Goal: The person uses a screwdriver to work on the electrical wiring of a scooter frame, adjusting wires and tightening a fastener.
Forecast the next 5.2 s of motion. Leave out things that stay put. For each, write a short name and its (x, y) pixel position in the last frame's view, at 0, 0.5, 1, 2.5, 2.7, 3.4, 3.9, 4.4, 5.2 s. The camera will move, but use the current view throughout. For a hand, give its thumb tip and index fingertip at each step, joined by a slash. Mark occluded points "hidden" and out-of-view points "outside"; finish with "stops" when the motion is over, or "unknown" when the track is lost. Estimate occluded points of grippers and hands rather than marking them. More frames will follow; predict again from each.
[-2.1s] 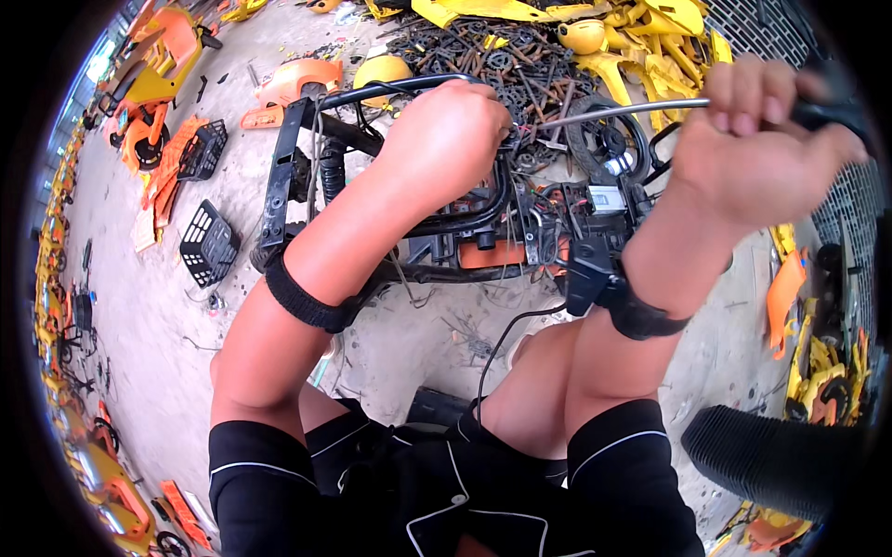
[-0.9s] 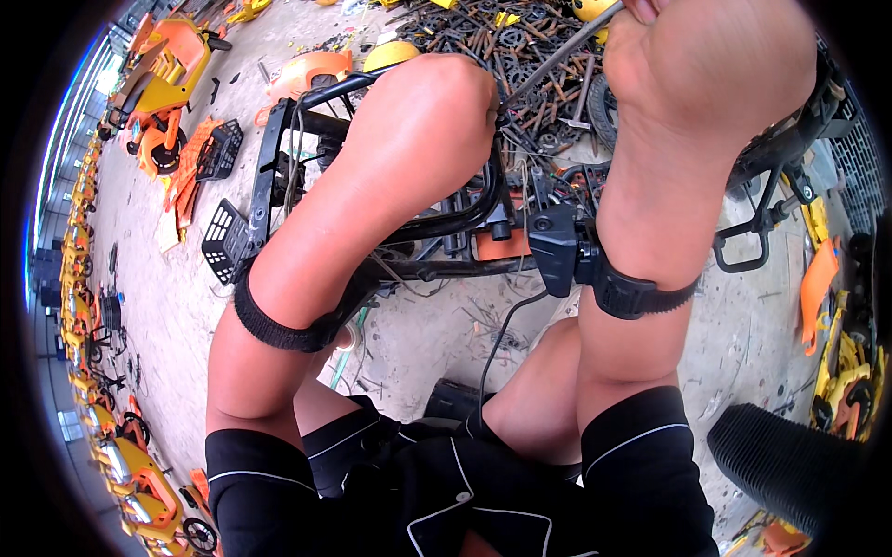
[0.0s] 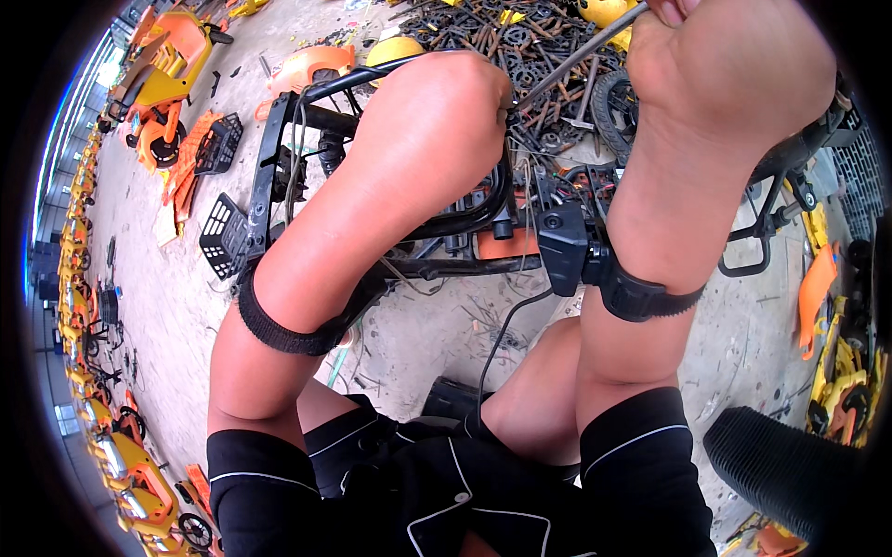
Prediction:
long screwdriver with black handle: hidden hidden hidden (595, 30) (584, 32) (607, 41) (583, 44) (552, 45) (526, 56)

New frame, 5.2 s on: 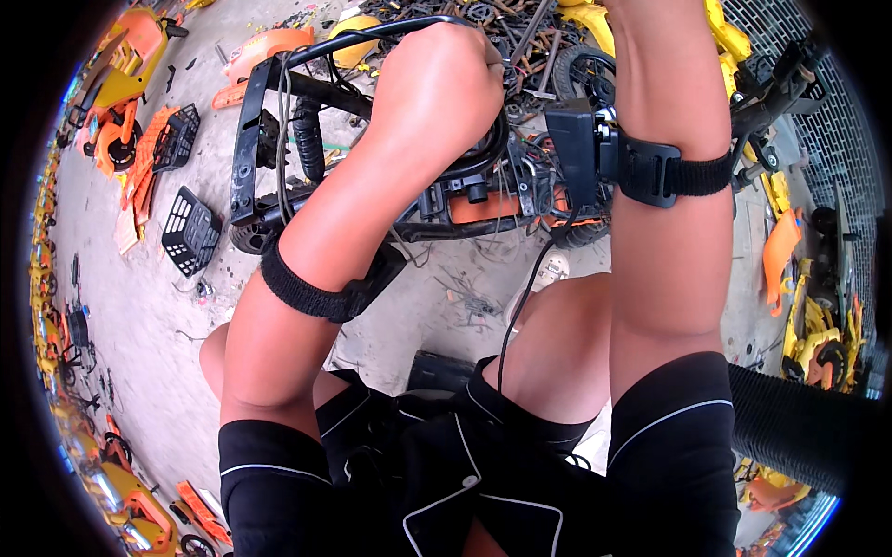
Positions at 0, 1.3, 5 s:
long screwdriver with black handle: (535, 18) (518, 23) hidden

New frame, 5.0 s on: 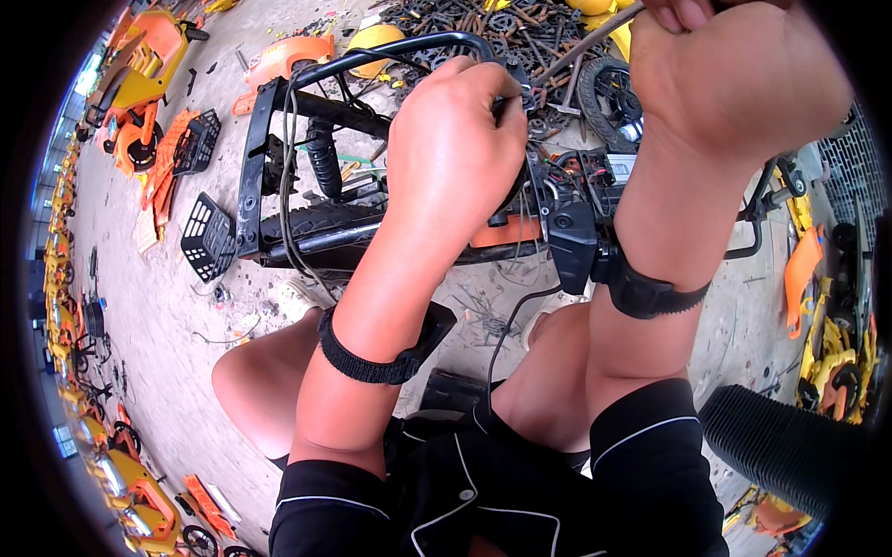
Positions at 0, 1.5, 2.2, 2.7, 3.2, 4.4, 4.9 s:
long screwdriver with black handle: hidden hidden hidden hidden (567, 37) (655, 28) (647, 25)

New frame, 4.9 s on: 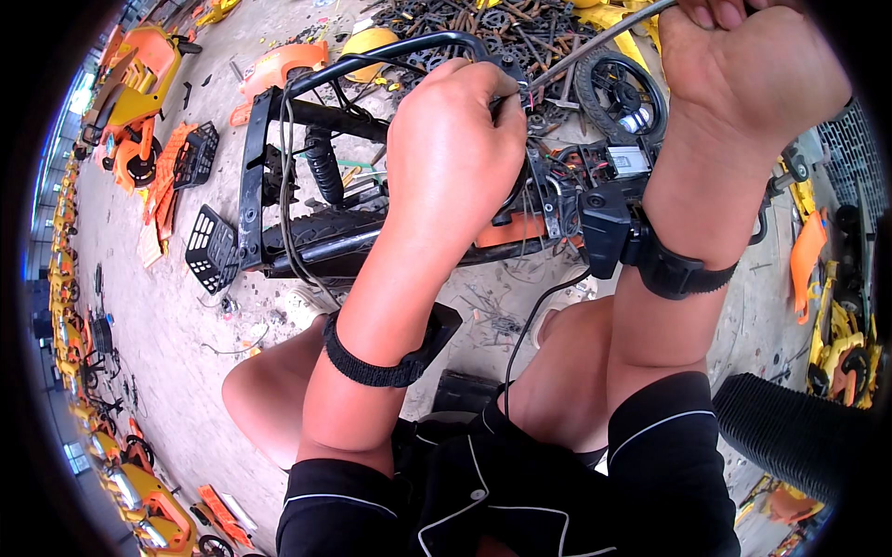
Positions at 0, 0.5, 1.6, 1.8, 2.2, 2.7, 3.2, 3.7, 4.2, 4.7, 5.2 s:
long screwdriver with black handle: (641, 15) (574, 33) (630, 18) (652, 24) (663, 20) (642, 18) (638, 18) (641, 18) (586, 26) (528, 39) (485, 45)

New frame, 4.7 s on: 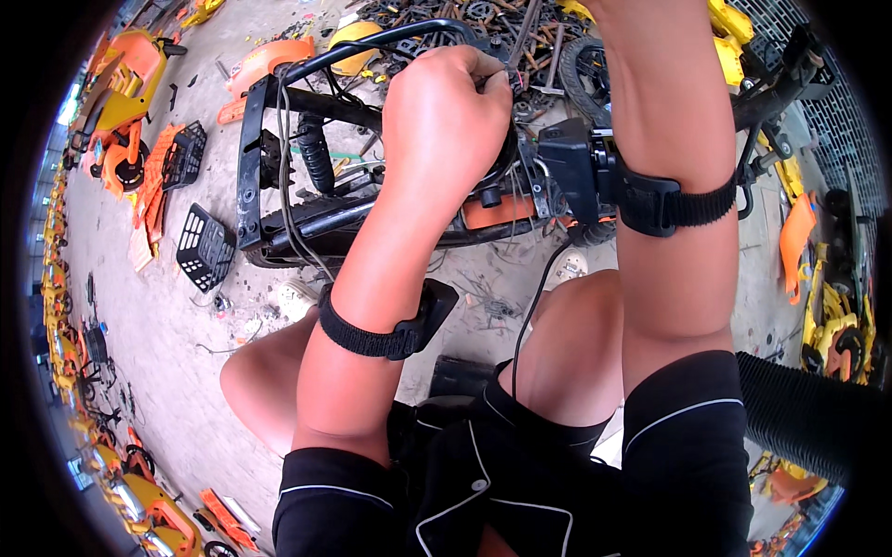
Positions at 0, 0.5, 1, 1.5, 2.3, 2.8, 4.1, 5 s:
long screwdriver with black handle: (530, 17) (494, 18) (505, 14) (468, 37) (496, 4) hidden hidden hidden
grey cable with thin colored wire ends: (513, 79) (521, 80) (529, 84) (524, 81) (522, 80) (509, 81) (564, 79) (558, 72)
left hand: (499, 83)/(490, 80) (509, 84)/(500, 80) (514, 81)/(502, 76) (506, 85)/(501, 86) (512, 79)/(502, 71) (496, 82)/(488, 72) (540, 82)/(523, 49) (496, 123)/(459, 35)

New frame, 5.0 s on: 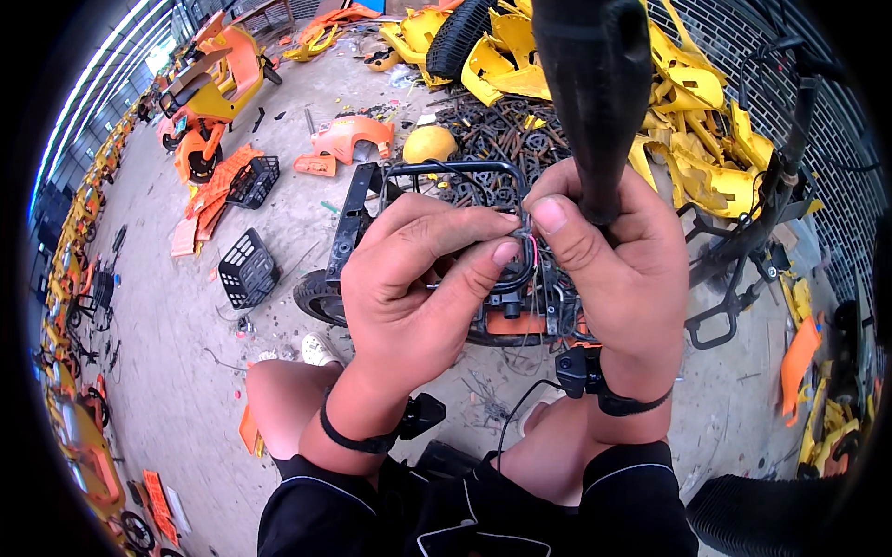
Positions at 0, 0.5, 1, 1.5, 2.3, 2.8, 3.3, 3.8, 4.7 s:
long screwdriver with black handle: (596, 139) (557, 133) (539, 147) (440, 208) (363, 348) (371, 338) (379, 322) (457, 263) (640, 176)
grey cable with thin colored wire ends: (528, 240) (517, 222) (492, 219) (415, 270) (345, 372) (342, 364) (352, 352) (403, 308) (542, 222)
left hand: (509, 253)/(503, 223) (488, 234)/(484, 211) (482, 222)/(466, 199) (395, 275)/(408, 263) (337, 368)/(346, 364) (328, 358)/(342, 355) (345, 362)/(357, 343) (389, 319)/(391, 307) (527, 222)/(531, 209)
right hand: (531, 206)/(533, 181) (516, 188)/(512, 176) (506, 214)/(505, 215) (411, 281)/(413, 274) (348, 389)/(352, 386) (346, 381)/(353, 379) (356, 365)/(356, 363) (437, 297)/(429, 294) (755, 157)/(709, 115)

